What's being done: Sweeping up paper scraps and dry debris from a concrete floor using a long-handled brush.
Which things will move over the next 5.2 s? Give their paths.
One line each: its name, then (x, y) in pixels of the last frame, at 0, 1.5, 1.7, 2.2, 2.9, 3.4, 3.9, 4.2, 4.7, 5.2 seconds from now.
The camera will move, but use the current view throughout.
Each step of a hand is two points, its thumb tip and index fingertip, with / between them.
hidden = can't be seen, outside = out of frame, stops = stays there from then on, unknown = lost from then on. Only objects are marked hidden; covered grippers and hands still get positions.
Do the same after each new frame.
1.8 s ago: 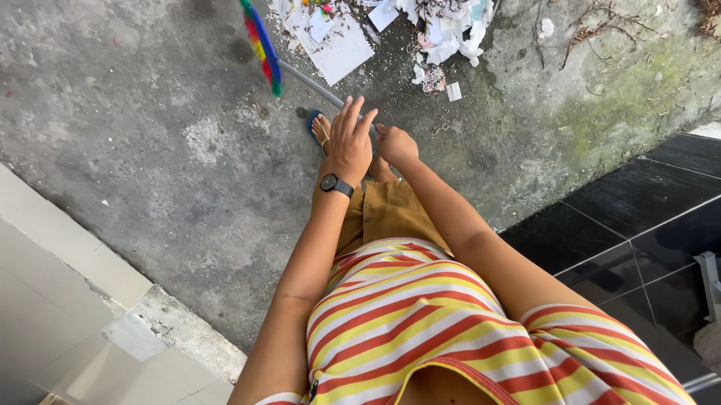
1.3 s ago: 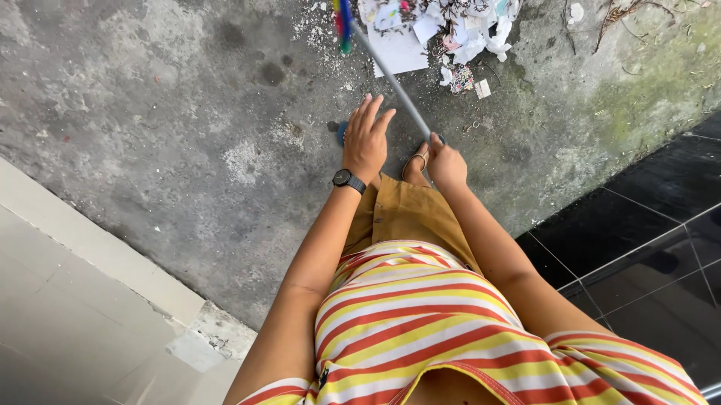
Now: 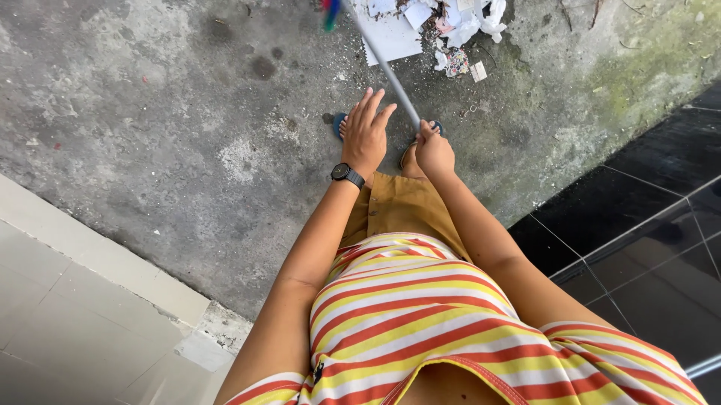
long-handled broom with multicolored bristles: (376, 54) (400, 100) (469, 103) (491, 111) (401, 154) (396, 168) (431, 140) (392, 176) (340, 160) (361, 83)
left hand: (380, 120)/(391, 104) (451, 119)/(466, 105) (445, 113)/(457, 94) (451, 117)/(466, 97) (362, 161)/(373, 143) (359, 176)/(368, 159) (364, 178)/(373, 162) (349, 180)/(359, 163) (309, 195)/(307, 181) (278, 170)/(271, 151)
right hand: (420, 137)/(420, 123) (480, 157)/(476, 147) (510, 154)/(505, 148) (542, 153)/(539, 148) (448, 176)/(444, 171) (458, 199)/(455, 191) (487, 202)/(485, 193) (441, 198)/(438, 190) (414, 192)/(413, 181) (415, 122)/(417, 122)

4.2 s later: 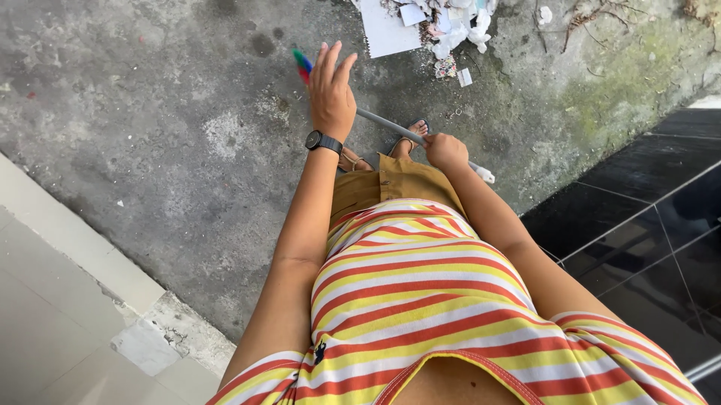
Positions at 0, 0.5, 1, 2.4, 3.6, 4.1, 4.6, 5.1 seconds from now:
long-handled broom with multicolored bristles: (381, 120) (331, 91) (358, 28) outside outside outside outside outside
left hand: (341, 77)/(352, 55) (298, 90)/(298, 68) (269, 58)/(265, 32) outside outside outside outside outside
right hand: (427, 145)/(424, 139) (402, 130)/(402, 122) (407, 69)/(408, 73) outside outside outside outside outside

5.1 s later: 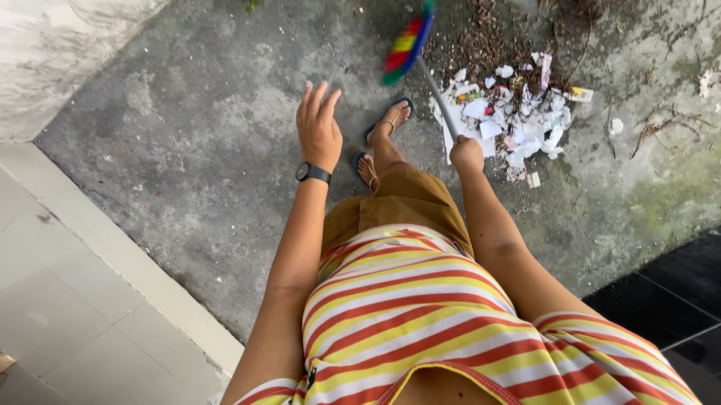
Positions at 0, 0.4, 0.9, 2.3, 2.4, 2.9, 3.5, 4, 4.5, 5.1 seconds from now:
long-handled broom with multicolored bristles: (431, 82) (359, 36) (430, 3) outside outside outside outside outside outside outside
left hand: (328, 114)/(337, 91) (320, 60)/(327, 31) outside outside outside outside outside outside outside outside
right hand: (452, 140)/(454, 137) (421, 103)/(421, 98) (470, 72)/(469, 71) (353, 27)/(355, 29) (365, 28)/(365, 25) (301, 7)/(308, 11) (311, 5)/outside outside outside (364, 9)/(368, 11)

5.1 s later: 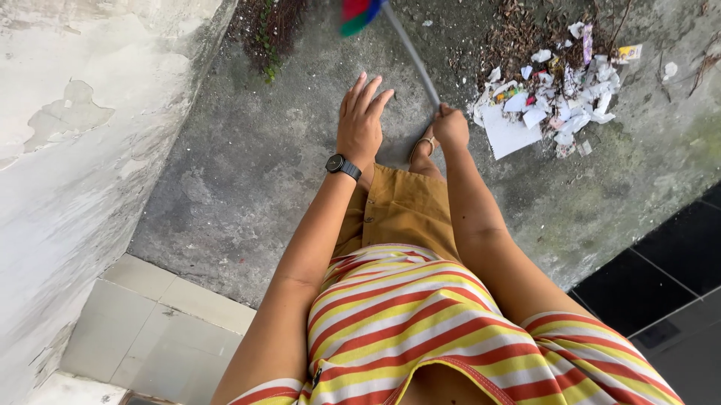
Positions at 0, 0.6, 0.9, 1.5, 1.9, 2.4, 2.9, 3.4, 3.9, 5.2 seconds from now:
long-handled broom with multicolored bristles: (408, 45) (453, 56) (454, 71) (485, 127) (476, 152) (482, 172) (542, 150) (529, 162) (537, 109) outside
left hand: (371, 109)/(390, 91) (394, 115)/(414, 99) (414, 117)/(435, 103) (451, 122)/(475, 112) (477, 128)/(502, 120) (506, 145)/(533, 135) (524, 165)/(551, 158) (572, 178)/(600, 171) (573, 129)/(604, 117) outside
right hand: (432, 114)/(432, 109) (465, 127)/(465, 123) (465, 156)/(469, 145) (482, 205)/(487, 193) (492, 213)/(489, 208) (504, 223)/(505, 215) (531, 225)/(535, 216) (524, 225)/(526, 216) (527, 176)/(526, 168) (517, 50)/(516, 45)

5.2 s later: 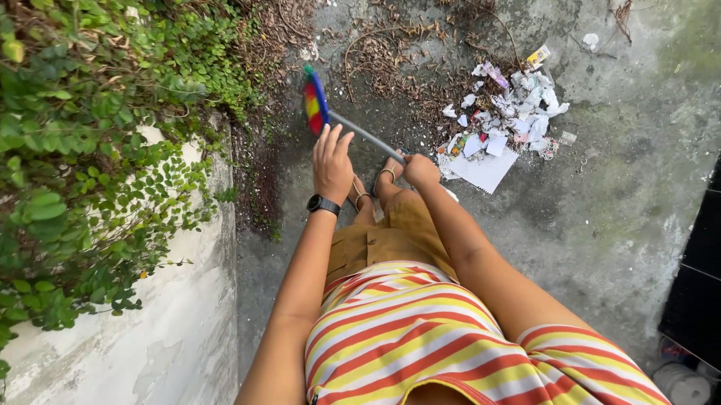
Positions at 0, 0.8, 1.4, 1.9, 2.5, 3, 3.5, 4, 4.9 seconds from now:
long-handled broom with multicolored bristles: (358, 130) (389, 114) (430, 123) (466, 137) (477, 150) (472, 161) (475, 175) (485, 192) (373, 133)
left hand: (342, 149)/(349, 131) (374, 125)/(383, 107) (397, 146)/(409, 131) (409, 163)/(422, 150) (413, 168)/(427, 154) (410, 158)/(424, 144) (412, 161)/(426, 147) (417, 166)/(429, 154) (406, 160)/(417, 146)
right hand: (404, 166)/(404, 160) (434, 167)/(435, 160) (463, 200)/(467, 193) (476, 219)/(481, 209) (486, 215)/(487, 207) (490, 212)/(487, 217) (492, 228)/(491, 227) (501, 250)/(503, 242) (434, 203)/(436, 196)

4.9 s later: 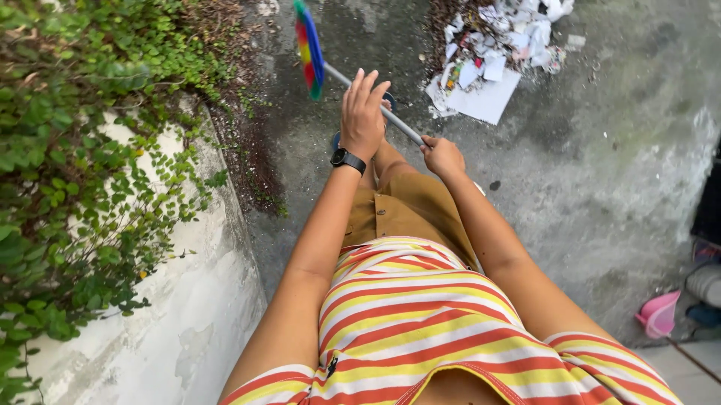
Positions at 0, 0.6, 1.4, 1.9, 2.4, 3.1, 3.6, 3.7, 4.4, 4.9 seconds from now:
long-handled broom with multicolored bristles: (342, 80) (299, 71) (323, 53) outside (262, 22) outside outside outside outside outside
left hand: (376, 101)/(385, 82) (314, 102)/(312, 80) (304, 61)/(299, 36) (298, 59)/(293, 32) (287, 20)/outside outside outside outside outside outside
right hand: (424, 145)/(425, 137) (390, 107)/(389, 102) (398, 72)/(395, 66) (444, 22)/(446, 23) (363, 59)/(365, 54) (360, 5)/outside outside outside outside outside

